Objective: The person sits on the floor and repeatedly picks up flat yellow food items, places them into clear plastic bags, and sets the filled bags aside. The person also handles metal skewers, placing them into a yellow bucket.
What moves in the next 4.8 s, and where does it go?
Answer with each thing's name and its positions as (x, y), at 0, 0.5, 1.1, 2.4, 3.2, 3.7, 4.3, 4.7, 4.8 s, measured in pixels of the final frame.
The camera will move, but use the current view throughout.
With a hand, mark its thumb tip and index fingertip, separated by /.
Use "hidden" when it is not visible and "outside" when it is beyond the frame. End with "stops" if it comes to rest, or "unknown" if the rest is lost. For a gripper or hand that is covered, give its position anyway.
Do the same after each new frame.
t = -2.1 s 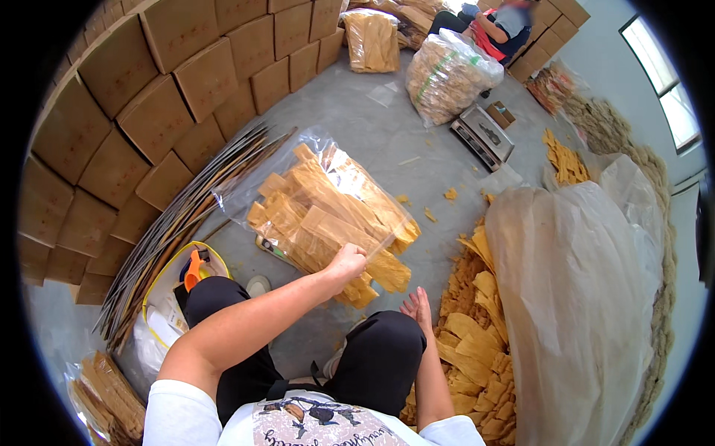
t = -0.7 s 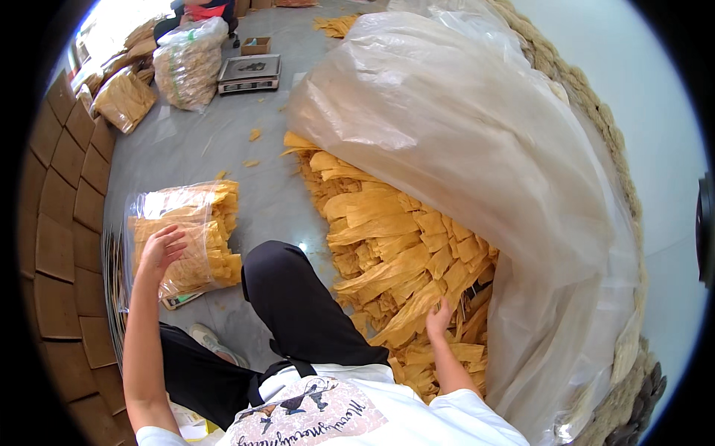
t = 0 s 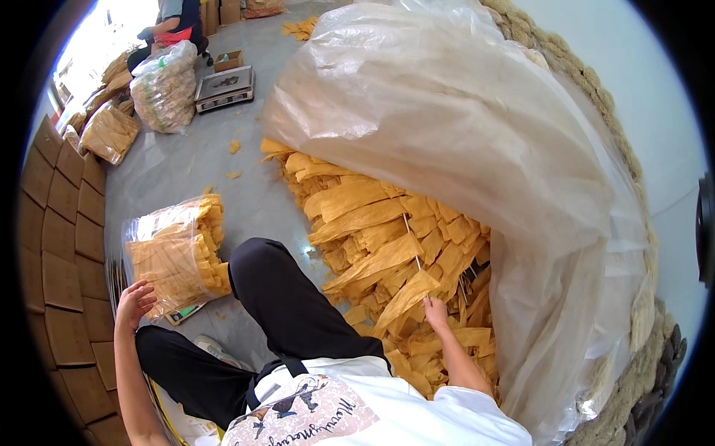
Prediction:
long metal rod: (414, 251) (385, 234) (345, 240) hidden (215, 373) (214, 371) (107, 400) hidden hidden
bundle of yellow tofu skin strips: (385, 265) (365, 239) (329, 230) (322, 223) (330, 221) (331, 229) (346, 225) (343, 231) (338, 232)
left hand: (141, 287)/(145, 280) (208, 277)/(209, 252) (360, 331)/(365, 316) unknown
right hand: (423, 297)/(424, 307) (399, 301)/(399, 320) (395, 335)/(399, 318) (324, 220)/(346, 209) (345, 220)/(369, 225) (356, 217)/(380, 218) (373, 218)/(377, 238) (372, 222)/(370, 227) (366, 225)/(368, 234)

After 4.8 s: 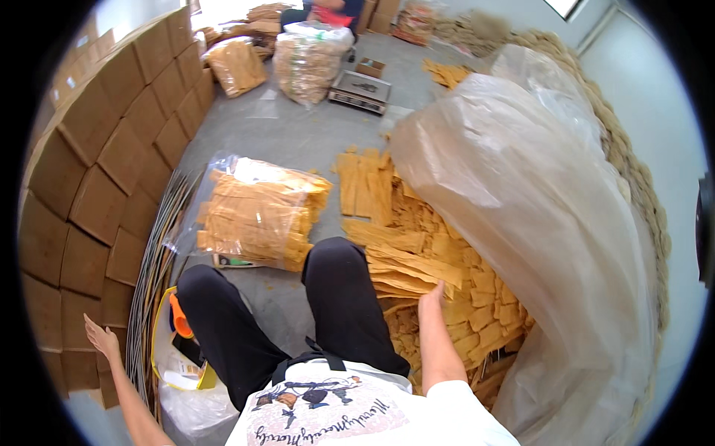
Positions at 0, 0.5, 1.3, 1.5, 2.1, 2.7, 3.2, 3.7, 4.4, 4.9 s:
bundle of yellow tofu skin strips: (411, 271) (424, 282) (381, 222) (371, 218) (362, 223) (328, 223) (277, 213) (286, 211) (271, 219) hidden
left hand: (102, 328)/(83, 312) (128, 247)/(113, 219) (407, 250)/(399, 223) (393, 236)/(386, 216) (296, 237)/(290, 232) (294, 215)/(288, 209) (291, 219)/(286, 215) (289, 218)/(285, 216) (295, 239)/(272, 210) (292, 251)/(271, 213)
right hand: (443, 278)/(437, 286) (448, 287)/(455, 289) (398, 278)/(437, 200) (386, 292)/(393, 242) (385, 259)/(380, 229) (350, 243)/(339, 222) (297, 223)/(297, 202) (331, 216)/(333, 201) (387, 250)/(396, 244) (387, 226)/(397, 230)

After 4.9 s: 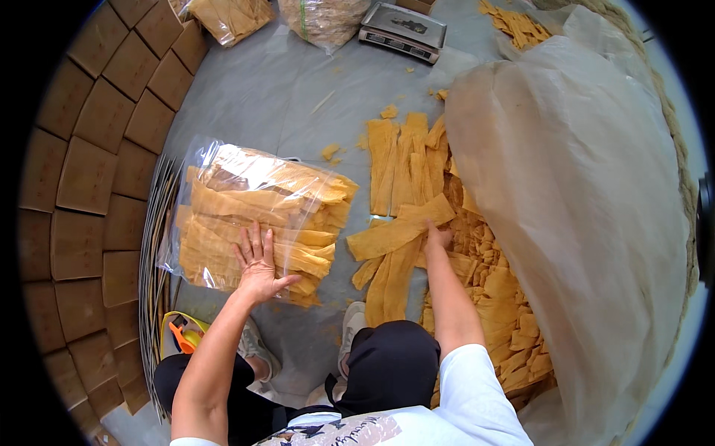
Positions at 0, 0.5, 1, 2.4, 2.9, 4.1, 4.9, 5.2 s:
clear plastic bag of yellow tofu skin strips: (255, 220) (255, 220) (255, 220) (255, 220) (245, 217) (234, 220) stops
bundle of wide yellow tofu skin strips: (399, 236) (393, 229) (428, 216) (402, 248) (364, 264) (373, 252) (310, 236) (322, 232)
right hand: (430, 222)/(442, 226) (429, 218)/(428, 223) (459, 210)/(456, 208) (399, 273)/(412, 250) (377, 280)/(371, 245) (373, 260)/(359, 229) (346, 257)/(355, 218) (403, 267)/(408, 248)

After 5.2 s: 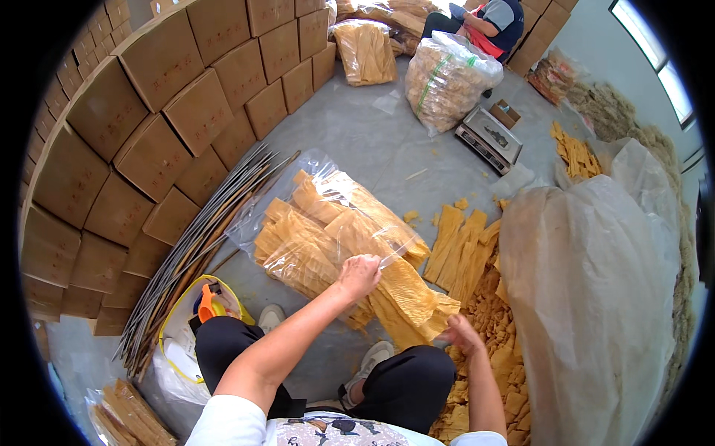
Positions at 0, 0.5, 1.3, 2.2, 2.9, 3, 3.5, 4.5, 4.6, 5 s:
bundle of wide yellow tofu skin strips: (390, 273) (366, 245) (350, 240) stops
bundle of long yellow tofu skin strips: (461, 248) (461, 248) (461, 248) (472, 266) (499, 263) (504, 250) (458, 245) (457, 247) (459, 255) (425, 314)
left hand: (378, 268)/(374, 268) (383, 271)/(378, 271) (363, 284)/(359, 239) unknown
right hand: (441, 319)/(443, 310) (406, 280)/(412, 268) (446, 315)/(453, 313) (443, 312)/(451, 311) (491, 282)/(490, 275) (495, 268)/(494, 260) (440, 269)/(446, 272) (439, 281)/(446, 276) (441, 293)/(448, 285) (410, 371)/(425, 361)

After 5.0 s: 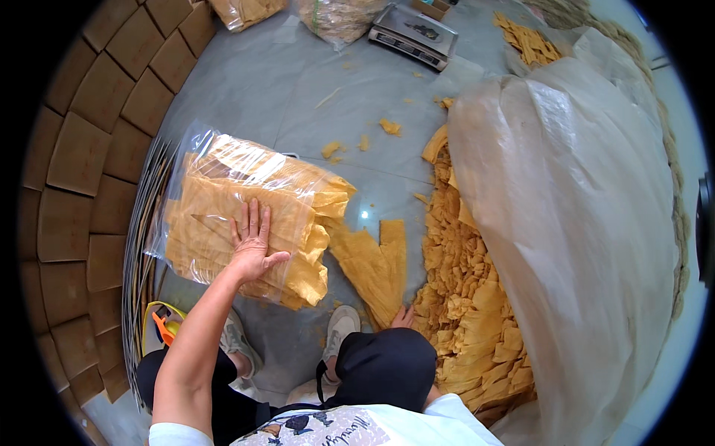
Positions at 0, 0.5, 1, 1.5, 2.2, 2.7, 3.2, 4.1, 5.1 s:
clear plastic bag of yellow tofu skin strips: (248, 215) (248, 215) (248, 215) (248, 215) (248, 215) (248, 215) (248, 215) (239, 214) (237, 206)
bundle of long yellow tofu skin strips: (374, 268) (407, 286) (465, 352) (256, 445) (253, 379) (238, 367) (267, 389) (463, 219) (348, 347)
left hand: (288, 257)/(266, 207) (286, 260)/(268, 200) (407, 406)/(457, 417) outside (236, 395)/(236, 362) (188, 385)/(199, 349) (266, 407)/(244, 352) (290, 244)/(282, 229) (244, 155)/(244, 163)
right hand: (391, 321)/(403, 305) (410, 318)/(415, 307) (445, 418)/(448, 365) outside (255, 393)/(252, 358) (230, 406)/(228, 350) (269, 412)/(262, 372) (465, 326)/(485, 250) (420, 360)/(430, 332)

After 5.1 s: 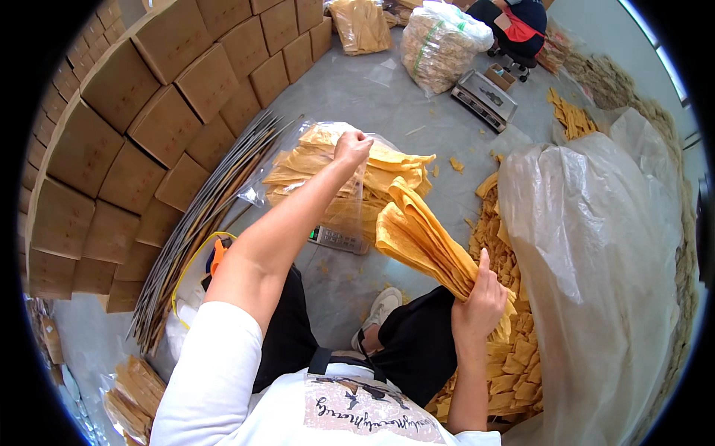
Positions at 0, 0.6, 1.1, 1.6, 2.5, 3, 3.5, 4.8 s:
clear plastic bag of yellow tofu skin strips: (335, 182) (331, 184) (322, 193) (320, 192) (325, 175) (322, 166) (321, 164) (297, 157)
bundle of long yellow tofu skin strips: (439, 251) (437, 250) (440, 249) (441, 250) (460, 227) (413, 208) (413, 218) (384, 207)
left hand: (370, 141)/(367, 147) (375, 184)/(375, 184) (361, 174)/(362, 172) (355, 169)/(357, 165) (385, 217)/(372, 195) (357, 187)/(359, 188) (362, 179)/(352, 184) (385, 182)/(380, 184)
right hand: (472, 292)/(488, 251) (468, 287)/(484, 247) (468, 284)/(484, 248) (470, 282)/(485, 249) (463, 262)/(489, 225) (422, 223)/(416, 200) (419, 224)/(424, 215) (393, 187)/(397, 177)

